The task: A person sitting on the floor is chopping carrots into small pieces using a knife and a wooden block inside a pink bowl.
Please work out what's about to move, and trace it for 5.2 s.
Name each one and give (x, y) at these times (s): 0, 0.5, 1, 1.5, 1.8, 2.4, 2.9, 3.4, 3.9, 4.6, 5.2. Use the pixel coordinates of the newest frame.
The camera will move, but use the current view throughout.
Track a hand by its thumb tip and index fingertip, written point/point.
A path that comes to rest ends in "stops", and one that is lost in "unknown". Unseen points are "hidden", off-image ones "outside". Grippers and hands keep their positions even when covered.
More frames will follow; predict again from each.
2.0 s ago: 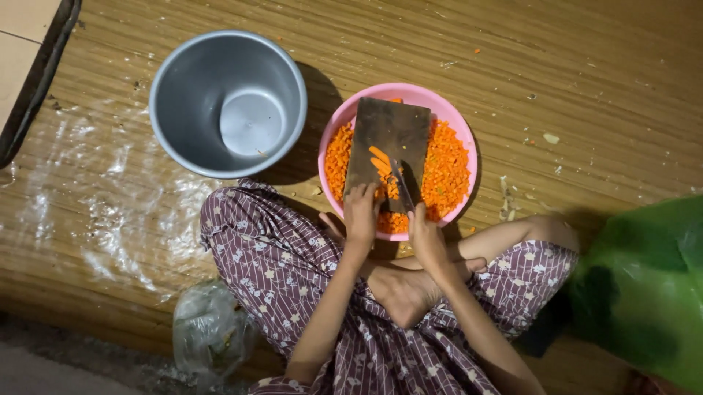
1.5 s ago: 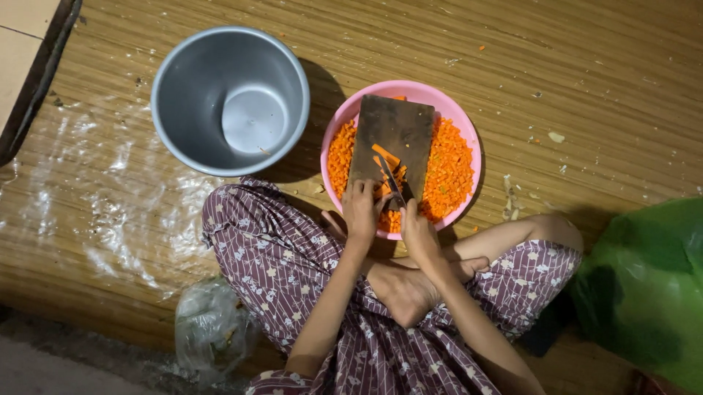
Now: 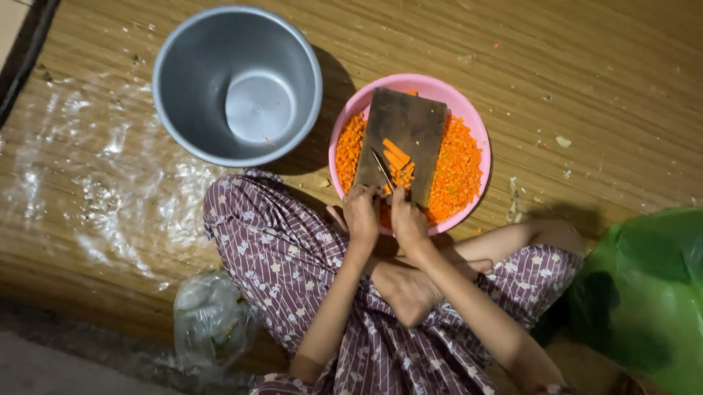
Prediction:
small kitchen knife: (386, 174) (389, 173) (467, 178) (468, 178) (422, 179) (381, 173) (370, 171) (374, 170) (370, 168) (413, 170) (403, 170)
bunch of thin carrot sticks: (383, 191) (383, 191) (419, 172) hidden hidden hidden hidden hidden hidden hidden hidden
carrot slice: (393, 160) (393, 160) (393, 160) (405, 158) (380, 175) (373, 185) (365, 181) (368, 184) (365, 177) (388, 178) (395, 183)
left hand: (380, 197)/(379, 197) (380, 195)/(375, 196) (429, 203)/(435, 179) (414, 158)/(406, 154) (386, 170)/(377, 171) (369, 177)/(367, 176) (356, 179)/(364, 170) (357, 179)/(362, 176) (358, 175)/(361, 174) (389, 185)/(390, 174) (388, 190)/(386, 186)
right hand: (403, 206)/(399, 196) (398, 199)/(405, 191) (464, 212)/(469, 205) (462, 209)/(469, 203) (424, 207)/(429, 200) (392, 211)/(390, 191) (379, 212)/(383, 196) (373, 217)/(386, 191) (377, 203)/(378, 193) (414, 201)/(420, 194) (408, 201)/(413, 190)

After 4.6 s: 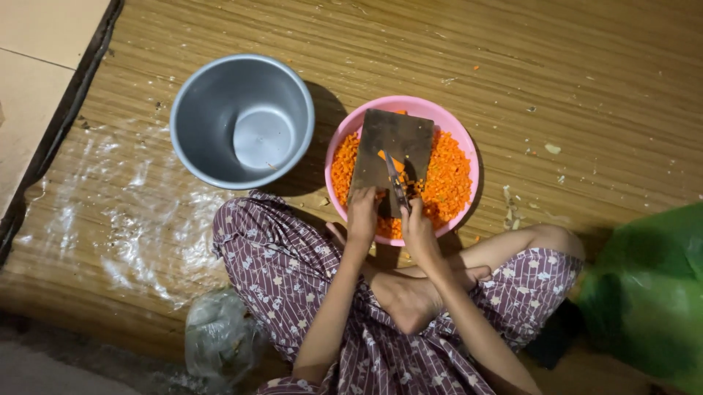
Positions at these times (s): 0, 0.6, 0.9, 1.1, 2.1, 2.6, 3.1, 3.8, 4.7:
small kitchen knife: (397, 183) (390, 185) (386, 183) (387, 181) (375, 180) (372, 179) (371, 180) (414, 184) (467, 192)
left hand: (380, 200)/(380, 190) (376, 204)/(374, 200) (375, 206)/(373, 201) (374, 206)/(372, 202) (371, 207)/(371, 206) (372, 206)/(372, 205) (367, 201)/(369, 201) (379, 200)/(381, 188) (382, 183)/(379, 177)
right hand: (400, 211)/(406, 205) (396, 213)/(401, 203) (394, 211)/(398, 202) (396, 208)/(398, 198) (386, 213)/(385, 208) (380, 213)/(379, 206) (378, 212)/(380, 207) (414, 217)/(423, 207) (459, 221)/(465, 213)

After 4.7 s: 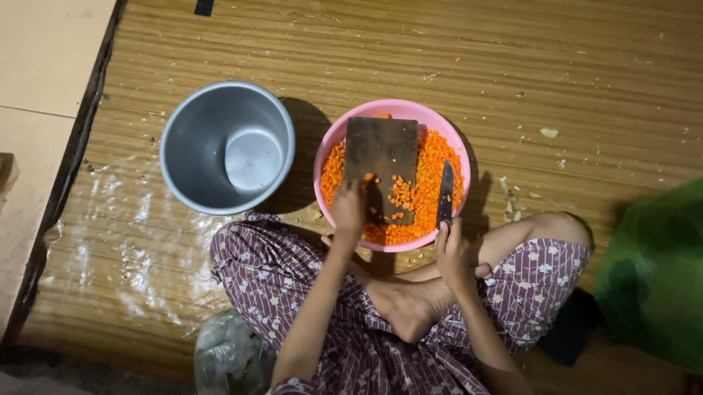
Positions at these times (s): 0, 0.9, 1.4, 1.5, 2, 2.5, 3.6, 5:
small kitchen knife: (446, 194) (369, 193) (371, 194) (358, 196) (382, 189) (359, 200) (355, 186) (355, 188)
carrot slice: (367, 179) (361, 203) (363, 204) (363, 209) (358, 204) (335, 209) (366, 205) (359, 199)
left hand: (365, 192)/(360, 187) (357, 208)/(346, 188) (354, 200)/(348, 196) (353, 203)/(347, 197) (361, 227)/(353, 183) (343, 224)/(319, 194) (354, 199)/(351, 199) (352, 197)/(348, 195)
right hand: (440, 225)/(446, 216) (371, 220)/(376, 212) (374, 220)/(380, 213) (363, 226)/(368, 218) (380, 220)/(385, 214) (362, 227)/(371, 223) (373, 218)/(370, 215) (363, 216)/(369, 214)

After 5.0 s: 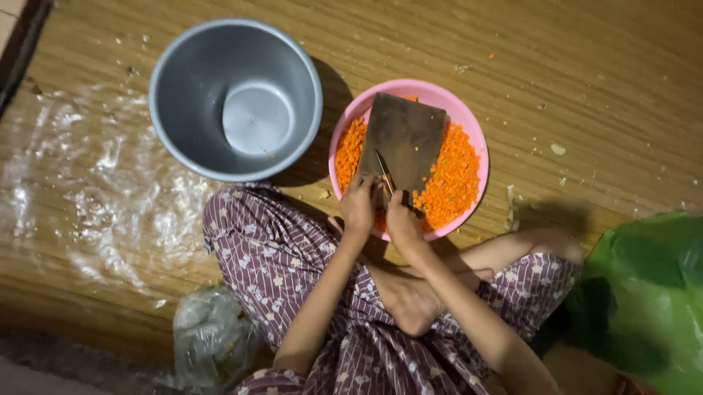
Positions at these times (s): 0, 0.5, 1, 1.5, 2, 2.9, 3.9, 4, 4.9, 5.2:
small kitchen knife: (386, 174) (423, 181) (413, 174) (395, 165) (387, 167) (374, 172) (383, 172) (388, 166) (394, 173) (472, 195)
carrot slice: (386, 187) (394, 182) (387, 190) (385, 190) (385, 193) (381, 193) (384, 193) (386, 191) (388, 190) (431, 211)
left hand: (384, 184)/(378, 181) (396, 195)/(387, 186) (381, 205)/(373, 199) (372, 199)/(374, 202) (372, 204)/(374, 204) (365, 205)/(371, 202) (380, 200)/(379, 199) (380, 200)/(379, 200) (384, 195)/(378, 195) (363, 182)/(341, 176)
right hand: (391, 205)/(395, 204) (422, 214)/(428, 210) (416, 211)/(420, 198) (402, 203)/(407, 191) (403, 206)/(401, 188) (391, 211)/(387, 190) (391, 208)/(395, 196) (394, 203)/(399, 191) (398, 204)/(404, 197) (462, 224)/(467, 225)

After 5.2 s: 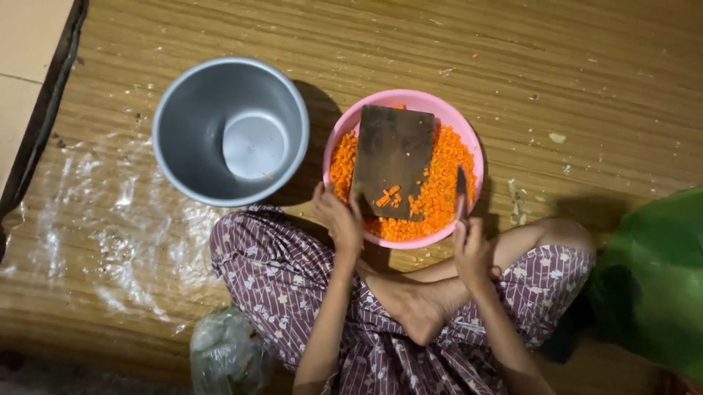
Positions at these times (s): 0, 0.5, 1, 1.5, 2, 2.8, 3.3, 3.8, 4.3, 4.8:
small kitchen knife: (461, 195) (518, 207) (506, 201) (491, 189) (491, 180) (477, 178) (416, 182) (415, 199) (414, 198) (414, 185)
pink bowl of diced carrots: (403, 169) (413, 180) (424, 185) (422, 179) stops
dark wooden cutting block: (393, 162) (400, 178) (413, 186) (409, 173) stops
thick carrot chunk: (399, 106) (399, 106) (396, 96) (394, 86) (392, 75) (397, 129) (409, 191) (416, 207) (421, 214) (425, 210)
left hand: (354, 194)/(332, 190) (359, 233)/(351, 225) (377, 132)/(391, 125) (402, 118)/(395, 101) (382, 100)/(388, 74) (389, 151)/(390, 137) (405, 201)/(397, 193) (406, 218)/(408, 195) (411, 209)/(405, 195) (415, 204)/(410, 202)
right hand: (455, 225)/(460, 225) (490, 229)/(490, 232) (482, 226)/(480, 232) (481, 215)/(481, 222) (480, 204)/(481, 211) (470, 204)/(473, 198) (429, 212)/(432, 201) (425, 233)/(430, 220) (424, 231)/(426, 218) (423, 221)/(426, 211)

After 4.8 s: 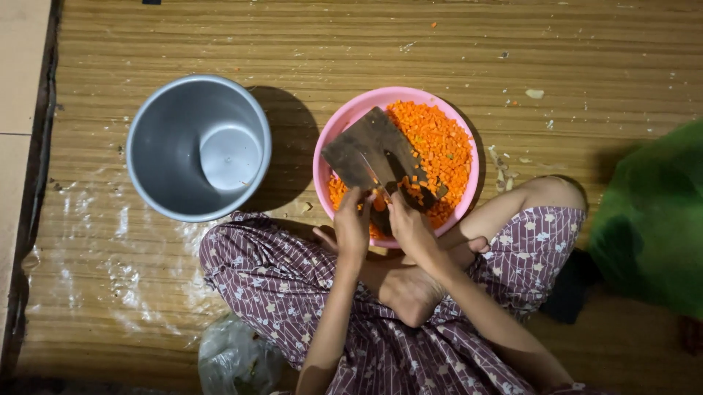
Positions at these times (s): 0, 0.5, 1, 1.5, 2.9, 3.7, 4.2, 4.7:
right hand: (388, 210)/(391, 199) (384, 206)/(390, 191) (386, 215)/(391, 200) (394, 218)/(391, 207) (390, 218)/(386, 211) (393, 211)/(396, 198) (395, 226)/(388, 203) (395, 208)/(391, 201)

